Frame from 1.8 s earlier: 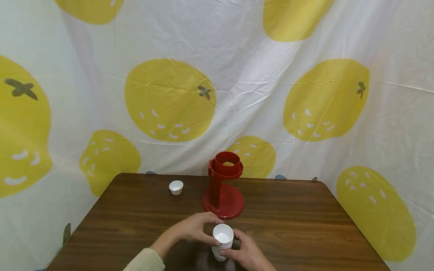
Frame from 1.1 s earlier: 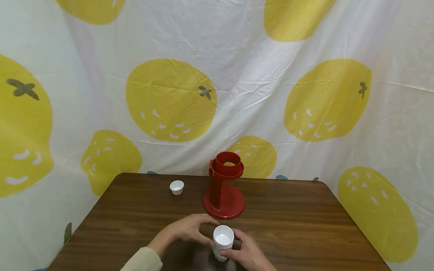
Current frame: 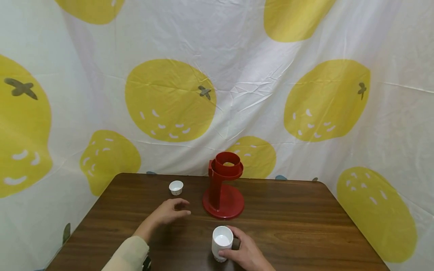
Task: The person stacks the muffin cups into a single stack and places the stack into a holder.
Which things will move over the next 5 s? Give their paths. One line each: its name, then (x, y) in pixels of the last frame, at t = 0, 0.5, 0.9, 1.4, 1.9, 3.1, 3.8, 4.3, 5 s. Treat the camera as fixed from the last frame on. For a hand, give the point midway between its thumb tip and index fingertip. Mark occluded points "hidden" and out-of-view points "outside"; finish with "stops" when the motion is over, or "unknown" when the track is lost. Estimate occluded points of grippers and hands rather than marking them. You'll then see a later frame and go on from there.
white paper muffin cup: (176, 187) (176, 187) (176, 187) (176, 187) (176, 187) (176, 187) (172, 187) (176, 187) (187, 184)
left hand: (194, 203) (188, 195) (183, 191) (179, 187) (179, 184) (180, 185) (178, 186) (181, 185) (192, 183)

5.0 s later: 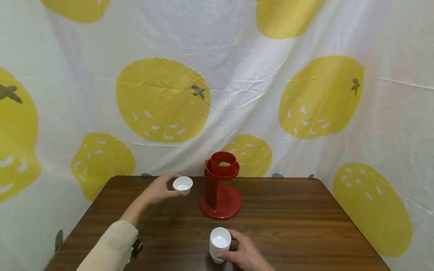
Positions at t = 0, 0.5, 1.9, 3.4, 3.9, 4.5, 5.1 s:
white paper muffin cup: (182, 185) (201, 193) (221, 228) (220, 237) (222, 229) (225, 201) (228, 165)
stack of white muffin cups: (220, 247) (220, 247) (220, 248) (220, 246) (221, 239) (224, 211) (227, 177)
left hand: (188, 184) (205, 191) (222, 224) (219, 236) (221, 228) (223, 204) (225, 171)
right hand: (221, 236) (221, 235) (221, 237) (224, 236) (225, 228) (229, 203) (231, 171)

